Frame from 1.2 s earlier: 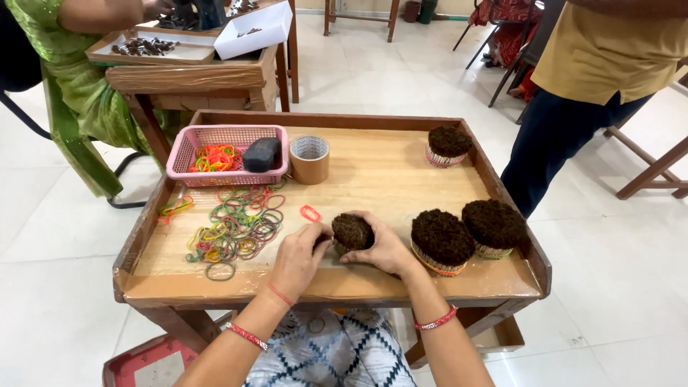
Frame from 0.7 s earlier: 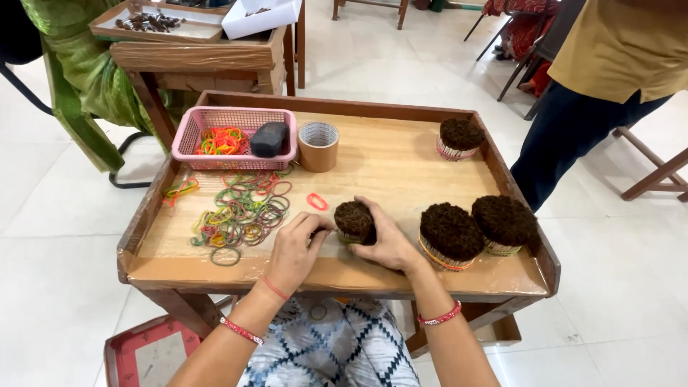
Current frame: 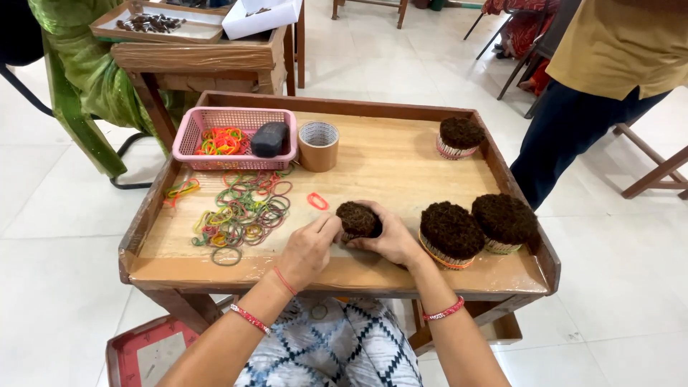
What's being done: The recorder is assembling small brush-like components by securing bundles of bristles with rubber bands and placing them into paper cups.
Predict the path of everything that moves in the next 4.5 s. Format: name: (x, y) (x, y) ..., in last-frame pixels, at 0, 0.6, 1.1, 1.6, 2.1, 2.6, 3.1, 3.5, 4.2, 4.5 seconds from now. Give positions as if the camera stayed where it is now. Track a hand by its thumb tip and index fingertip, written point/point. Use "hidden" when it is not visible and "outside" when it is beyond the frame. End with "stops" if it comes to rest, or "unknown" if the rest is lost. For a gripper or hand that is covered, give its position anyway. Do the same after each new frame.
small bristle bundle with green band: (357, 221) (357, 223) (358, 221) (360, 223) (361, 223) (359, 222) (344, 206) (350, 202) (361, 218) (366, 201)
left hand: (327, 239)/(335, 234) (325, 231)/(325, 225) (327, 234)/(335, 224) (330, 230)/(339, 221) (336, 233)/(343, 222) (342, 228)/(341, 223) (310, 231)/(311, 227) stops
right hand: (349, 246)/(353, 204) (350, 247)/(353, 205) (352, 247)/(352, 204) (352, 248)/(351, 206) (353, 249)/(351, 207) (351, 244)/(350, 206) (331, 216)/(338, 190) (337, 212)/(346, 187) (341, 242)/(361, 189) (343, 214)/(371, 186)

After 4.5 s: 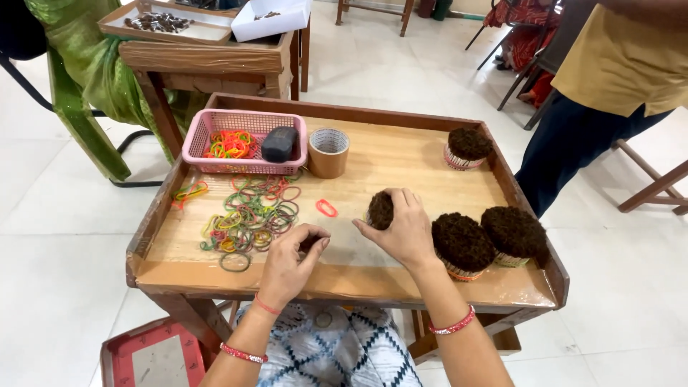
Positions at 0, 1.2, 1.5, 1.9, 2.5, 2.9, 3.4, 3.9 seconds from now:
small bristle bundle with green band: (381, 211) (363, 231) (438, 173) (435, 183) (455, 169) stops
large bristle bundle with orange band: (463, 245) (463, 245) (463, 245) (463, 245) (463, 245) (468, 243) (448, 198) (425, 229)
large bristle bundle with pale wrap: (513, 235) (513, 235) (513, 235) (513, 235) (513, 235) (515, 231) (494, 194) (491, 199)
right hand: (357, 223)/(385, 195) (350, 252)/(360, 211) (444, 166)/(429, 154) (435, 184)/(424, 165) (459, 184)/(485, 161) (462, 284)/(536, 227) (440, 210)/(490, 175) (415, 256)/(416, 184)

